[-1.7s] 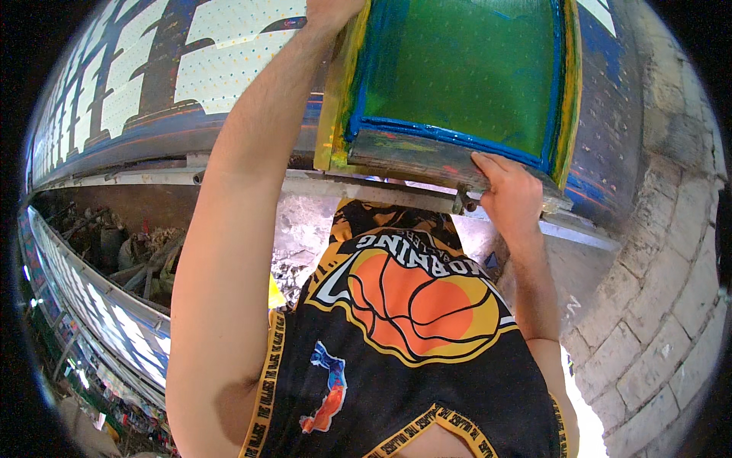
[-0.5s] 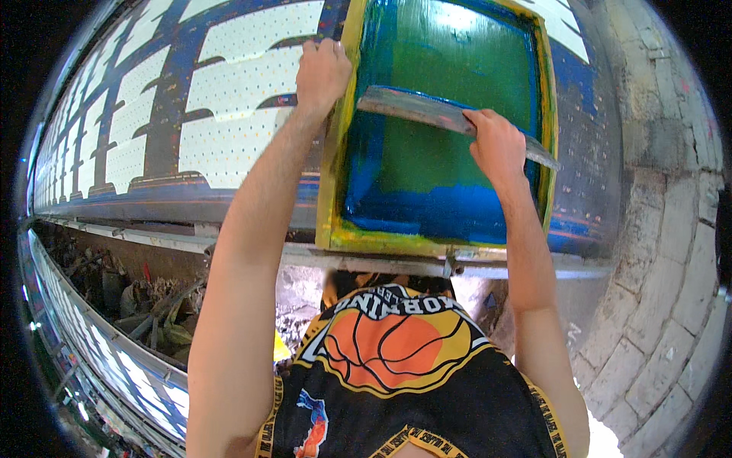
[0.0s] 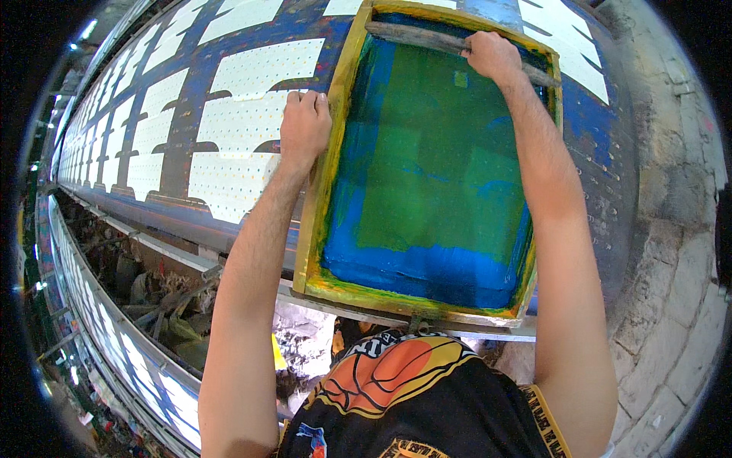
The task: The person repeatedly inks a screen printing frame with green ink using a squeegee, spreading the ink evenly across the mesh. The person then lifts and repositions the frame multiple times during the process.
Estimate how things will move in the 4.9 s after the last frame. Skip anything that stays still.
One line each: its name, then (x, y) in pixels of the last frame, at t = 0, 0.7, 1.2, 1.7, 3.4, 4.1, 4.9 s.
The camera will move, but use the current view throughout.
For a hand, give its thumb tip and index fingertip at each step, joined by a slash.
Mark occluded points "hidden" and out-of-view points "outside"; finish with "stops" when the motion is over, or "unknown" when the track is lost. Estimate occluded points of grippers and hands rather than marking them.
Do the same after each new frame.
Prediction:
yellow screen printing frame with green mesh: (432, 158) (430, 161) (429, 162) (433, 171) (439, 162) (433, 158) (441, 176)
paint-stained wide squeegee: (463, 47) (463, 28) (454, 26) (429, 104) (474, 71) (482, 42) (451, 229)
left hand: (322, 95)/(319, 100) (318, 96)/(317, 103) (320, 97)/(315, 103) (321, 92)/(318, 98) (318, 98)/(320, 103) (316, 99)/(318, 105) (335, 86)/(329, 88)
right hand: (467, 54)/(471, 49) (474, 37)/(475, 29) (456, 33)/(463, 27) (443, 102)/(430, 96) (490, 82)/(476, 66) (488, 45)/(488, 44) (460, 252)/(454, 234)

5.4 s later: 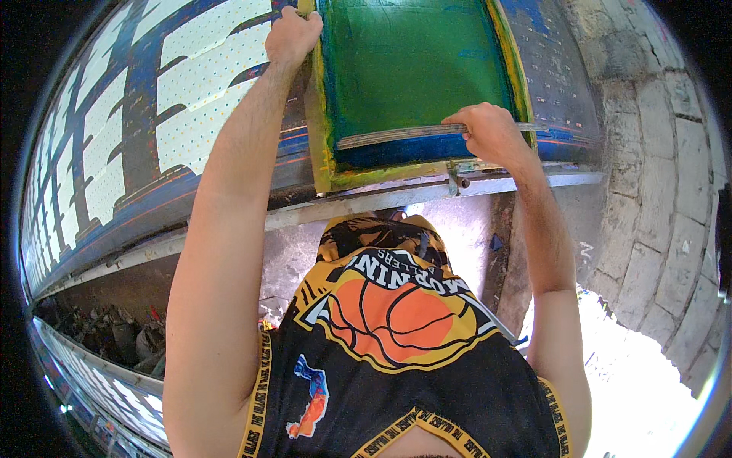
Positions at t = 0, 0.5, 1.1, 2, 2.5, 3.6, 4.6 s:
yellow screen printing frame with green mesh: (414, 55) (409, 60) (419, 50) (464, 44) (553, 208) (557, 247) (570, 147)
paint-stained wide squeegee: (440, 131) (430, 156) (426, 172) (474, 196) (534, 295) (558, 219) (567, 169)
left hand: (315, 13)/(293, 13) (297, 17)/(277, 16) (288, 23)/(271, 26) (237, 33)/(223, 45) (399, 397)/(382, 389) (538, 371)/(526, 377) (572, 331)/(557, 340)
right hand: (468, 135)/(448, 122) (458, 164)/(451, 152) (527, 137)/(518, 133) (588, 140)/(570, 127) (629, 186)/(625, 180) (578, 138)/(561, 149) (585, 49)/(578, 65)

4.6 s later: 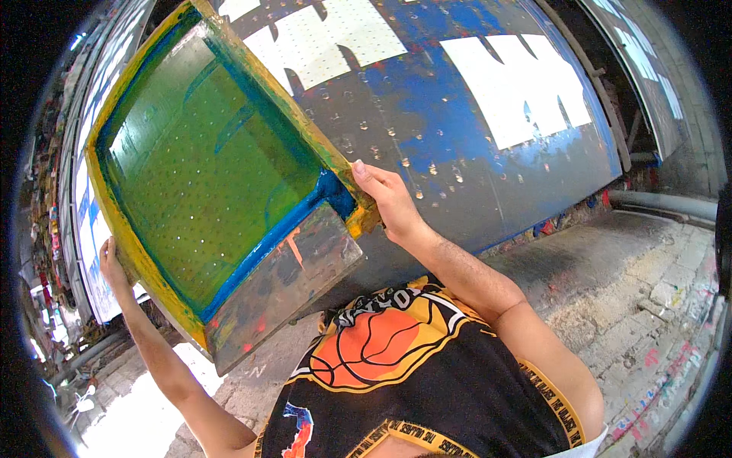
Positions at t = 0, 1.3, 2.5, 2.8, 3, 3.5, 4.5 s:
yellow screen printing frame with green mesh: (208, 169) (471, 50) (565, 66) (548, 41) (527, 24) (526, 46) (517, 6)
paint-stained wide squeegee: (286, 286) (501, 188) (602, 174) (599, 144) (593, 125) (605, 121) (575, 30)
left hand: (109, 239)/(111, 239) (265, 25)/(247, 36) (427, 58)/(407, 62) (411, 46)/(393, 51) (400, 49)/(379, 56) (446, 140)/(420, 157) (479, 38)/(465, 53)
right hand: (355, 164)/(337, 178) (582, 123)/(562, 131) (636, 122)/(623, 128) (628, 94)/(612, 98) (610, 71)/(594, 74) (588, 47)/(576, 55) outside

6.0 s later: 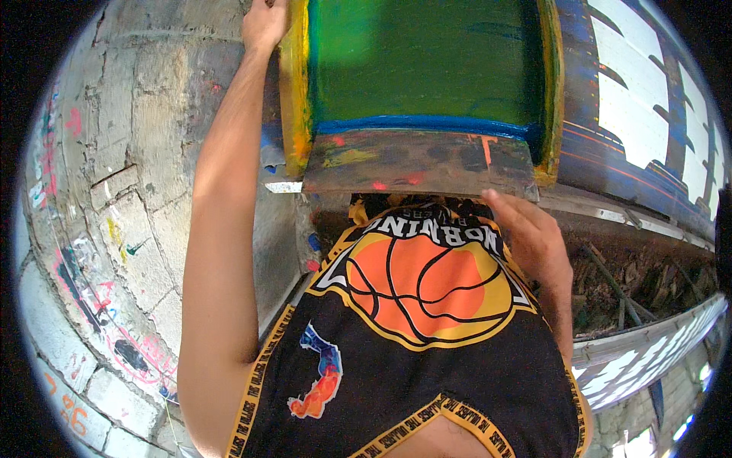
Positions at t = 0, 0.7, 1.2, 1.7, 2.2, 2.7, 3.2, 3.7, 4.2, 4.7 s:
yellow screen printing frame with green mesh: (423, 46) (425, 40) (426, 47) (428, 46) (415, 19) (417, 17) (419, 25) (423, 30) (429, 24) (433, 33)
paint-stained wide squeegee: (421, 163) (414, 147) (411, 153) (420, 132) outside outside outside (428, 37) (433, 123) (432, 167)
left hand: outside/(272, 0) outside outside outside outside/(285, 1) outside/(277, 6) outside/(278, 7) outside outside outside
right hand: (503, 221)/(487, 191) (458, 161)/(435, 129) (460, 168)/(437, 127) (459, 144)/(441, 114) outside outside outside (450, 42)/(454, 35) (469, 142)/(451, 114) (441, 184)/(430, 161)

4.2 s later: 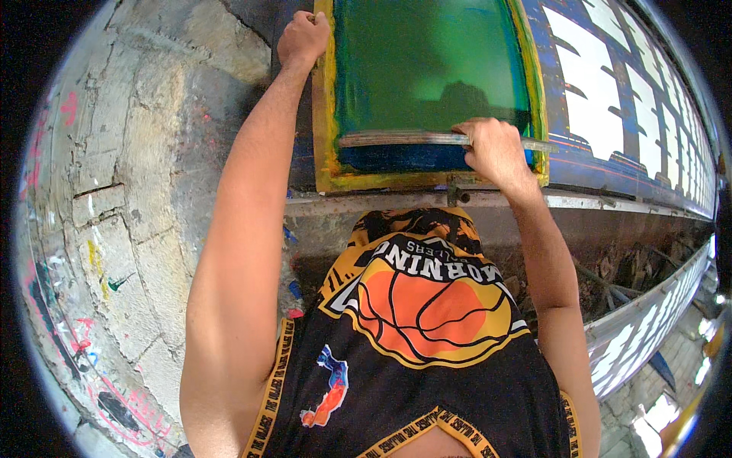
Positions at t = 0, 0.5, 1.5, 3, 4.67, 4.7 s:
yellow screen printing frame with green mesh: (429, 60) (441, 66) (443, 47) (595, 106) (578, 93) (578, 93)
paint-stained wide squeegee: (448, 140) (453, 175) (436, 182) (595, 188) (583, 50) (582, 43)
left hand: (319, 15)/(308, 17) (310, 20)/(293, 23) (283, 29)/(274, 32) (521, 35)/(498, 27) (526, 38)/(510, 38) (525, 37)/(510, 38)
right hand: (478, 154)/(460, 133) (461, 190)/(452, 170) (543, 138)/(551, 126) (629, 167)/(634, 156) (594, 62)/(583, 49) (591, 52)/(582, 43)

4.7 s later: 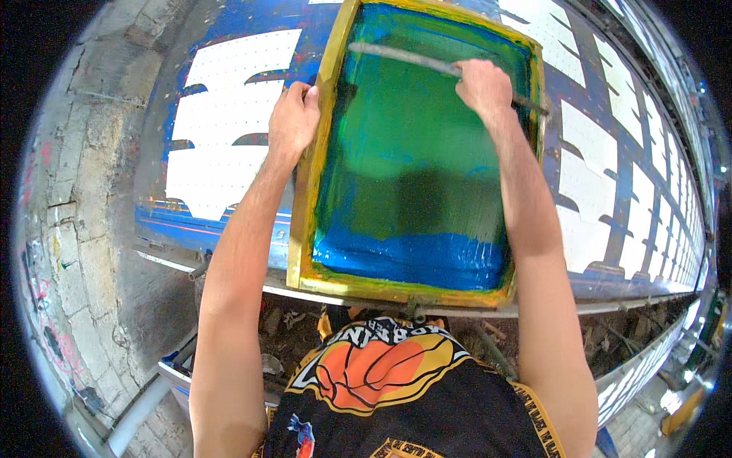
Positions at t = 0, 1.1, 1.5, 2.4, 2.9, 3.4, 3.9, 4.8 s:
yellow screen printing frame with green mesh: (421, 147) (417, 164) (424, 149) (458, 147) (559, 186) (572, 216) (565, 217) (561, 209)
paint-stained wide squeegee: (452, 70) (438, 141) (413, 264) (433, 261) (550, 267) (572, 282) (571, 283) (562, 286)
left hand: (313, 86)/(306, 91) (311, 80)/(303, 81) (321, 78)/(310, 77) (328, 48)/(316, 30) (485, 85)/(465, 59) (515, 133)/(498, 108) (503, 129)/(483, 105) (526, 136)/(509, 117)
right hand: (465, 81)/(457, 69) (450, 151)/(457, 147) (439, 276)/(428, 254) (442, 271)/(441, 254) (558, 271)/(557, 258) (575, 285)/(575, 281) (574, 284)/(574, 279) (577, 294)/(574, 276)

